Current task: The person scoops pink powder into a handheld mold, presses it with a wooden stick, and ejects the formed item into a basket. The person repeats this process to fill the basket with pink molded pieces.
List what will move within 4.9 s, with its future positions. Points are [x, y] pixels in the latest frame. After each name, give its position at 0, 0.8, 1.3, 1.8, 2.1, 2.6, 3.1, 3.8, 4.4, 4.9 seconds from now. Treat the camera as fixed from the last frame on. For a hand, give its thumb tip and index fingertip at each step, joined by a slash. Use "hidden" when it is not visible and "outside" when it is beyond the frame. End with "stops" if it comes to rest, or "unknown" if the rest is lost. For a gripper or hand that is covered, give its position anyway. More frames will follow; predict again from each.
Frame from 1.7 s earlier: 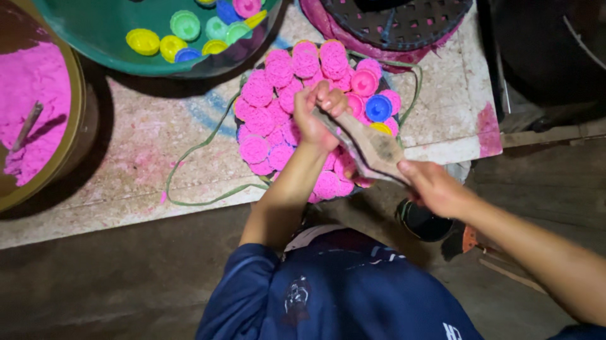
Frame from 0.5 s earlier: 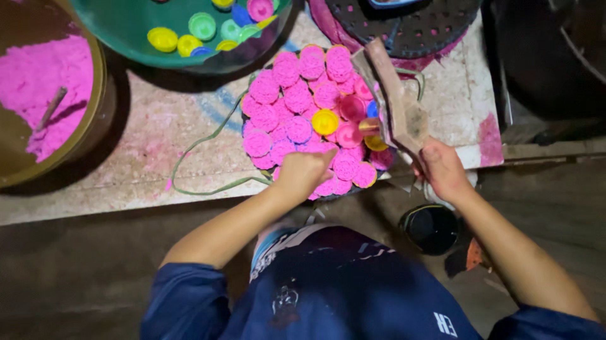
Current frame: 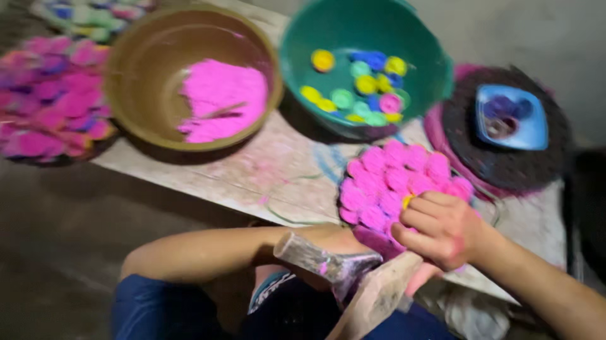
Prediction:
wooden hand press with brass nozzle: [365, 283] outside outside outside outside [23, 108] [2, 101] outside outside outside
metal spoon: [220, 112] [216, 104] [214, 100] [232, 156] [246, 142] [228, 126] [232, 129] [211, 104] [215, 120] [238, 123]
left hand: [344, 259]/[369, 241] [80, 157]/[106, 147] [96, 112]/[86, 104] [90, 101]/[76, 89] [100, 106]/[60, 75] [122, 134]/[124, 109] [118, 130]/[104, 95] [68, 91]/[12, 65] [79, 79]/[12, 48] [62, 86]/[66, 81]
right hand: [401, 280]/[401, 235] [129, 85]/[106, 65] [184, 98]/[174, 96] [199, 144]/[185, 135] [174, 126]/[173, 122] [116, 124]/[92, 108] [116, 125]/[110, 113] [112, 99]/[91, 78] [139, 115]/[131, 94] [162, 121]/[156, 103]

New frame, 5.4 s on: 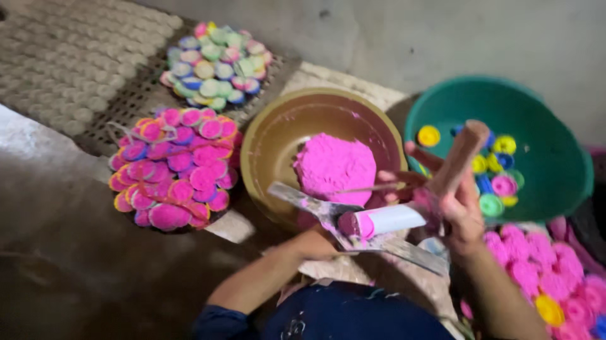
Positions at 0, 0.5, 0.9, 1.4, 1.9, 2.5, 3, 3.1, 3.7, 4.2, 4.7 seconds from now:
wooden hand press with brass nozzle: [388, 222] [457, 273] outside outside outside outside outside outside outside outside outside
metal spoon: [365, 189] [369, 167] stops
round tray of pink-filled molds with green string handles: [540, 283] [540, 283] [540, 283] [540, 283] [540, 283] [576, 288] [584, 308] [585, 312] [543, 286] [527, 282] [527, 282]
left hand: [362, 249]/[369, 231] [455, 292]/[455, 275] [539, 256]/[542, 235] [436, 265]/[415, 247] [425, 250]/[417, 241] [564, 252]/[556, 235] outside outside outside outside outside
right hand: [437, 200]/[437, 139] [476, 281]/[484, 234] outside/[603, 309] outside outside outside outside outside outside outside outside

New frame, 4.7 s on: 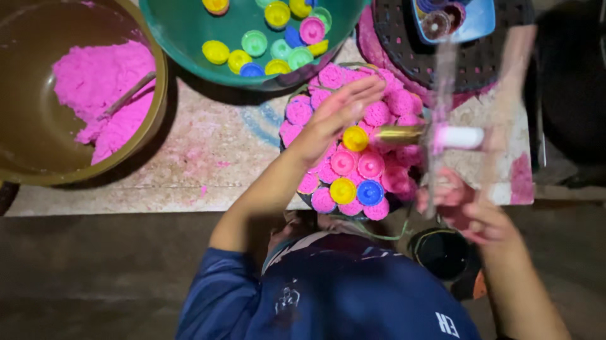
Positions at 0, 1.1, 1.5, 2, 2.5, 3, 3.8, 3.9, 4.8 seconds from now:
wooden hand press with brass nozzle: [459, 138] [357, 140] [348, 140] [351, 135] [359, 123] [376, 118] [372, 120] [362, 124] [363, 117]
left hand: [353, 105]/[372, 79] [280, 106]/[289, 99] [275, 100]/[285, 97] [279, 86]/[291, 86] [282, 78]/[296, 75] [327, 146]/[335, 121] [297, 72]/[316, 84] [294, 74]/[310, 87] [298, 67]/[312, 81]
right hand: [471, 215]/[442, 175] [392, 143]/[390, 168] [383, 145]/[382, 172] [385, 140]/[385, 166] [389, 131]/[390, 154] [411, 135]/[397, 136] [402, 126]/[404, 157] [393, 129]/[402, 154] [389, 124]/[396, 139]

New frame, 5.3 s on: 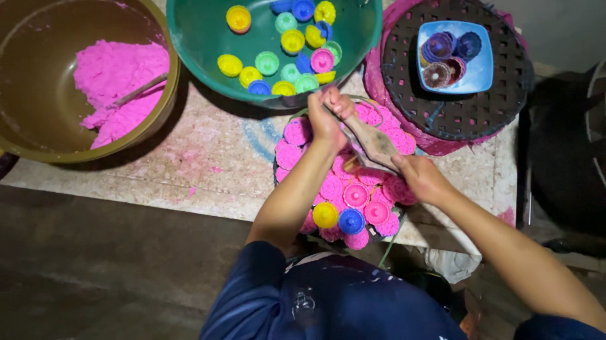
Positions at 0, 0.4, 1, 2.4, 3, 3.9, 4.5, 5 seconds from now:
wooden hand press with brass nozzle: [373, 147] [380, 145] [433, 145] [429, 169] outside outside outside outside
metal spoon: [139, 92] [139, 92] [139, 92] [139, 92] [139, 92] [103, 102] [101, 159] [26, 119]
left hand: [320, 87]/[332, 101] [328, 105]/[348, 119] [328, 169]/[336, 145] [354, 200]/[357, 167] outside outside outside outside
right hand: [396, 154]/[403, 170] [400, 160]/[402, 168] [449, 178]/[425, 181] [431, 216]/[416, 201] outside [50, 115]/[44, 94] [60, 169]/[46, 164] outside

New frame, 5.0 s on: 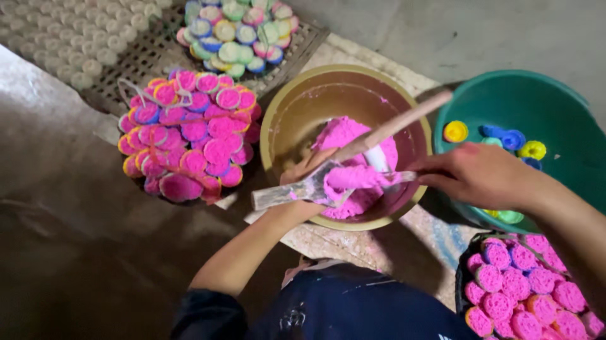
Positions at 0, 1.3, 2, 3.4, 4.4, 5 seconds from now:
wooden hand press with brass nozzle: [336, 170] [338, 146] [304, 119] [484, 256] outside [602, 315]
metal spoon: [393, 178] [398, 184] [373, 170] [373, 157] stops
left hand: [345, 186]/[334, 148] [326, 165]/[322, 137] [323, 140]/[310, 115] [465, 296]/[494, 264] [576, 258]/[585, 254] [540, 235]/[550, 245]
right hand: [418, 189]/[407, 176] [387, 189]/[371, 166] [368, 185]/[363, 165] [525, 293]/[574, 251] outside outside

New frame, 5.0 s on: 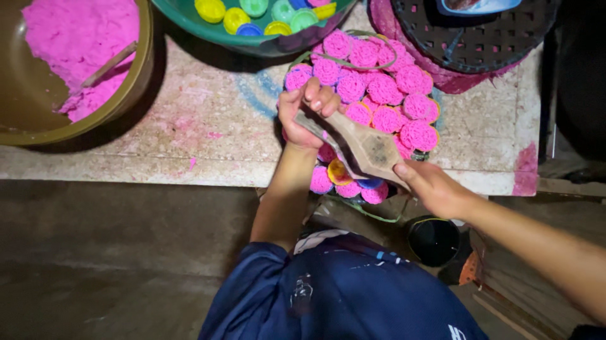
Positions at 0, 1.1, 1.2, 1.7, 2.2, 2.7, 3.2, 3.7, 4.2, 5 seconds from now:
wooden hand press with brass nozzle: [367, 151] [376, 146] [381, 140] [386, 137] [393, 145] [387, 126] [386, 123] [393, 118] [401, 107] [438, 93]
left hand: [293, 92]/[306, 100] [306, 78]/[320, 84] [309, 75]/[324, 80] [333, 143]/[337, 125] [306, 65]/[348, 67] [312, 62]/[329, 83] [321, 59]/[332, 77] [326, 51]/[336, 68] [336, 40]/[348, 57] [339, 148]/[348, 116]
right hand: [400, 166]/[400, 188] [408, 154]/[405, 182] [410, 154]/[406, 176] [423, 158]/[402, 162] [432, 147]/[416, 177] [421, 134]/[424, 159] [420, 132]/[423, 155] [423, 126]/[422, 142] [437, 121]/[438, 138] [454, 136]/[449, 137]

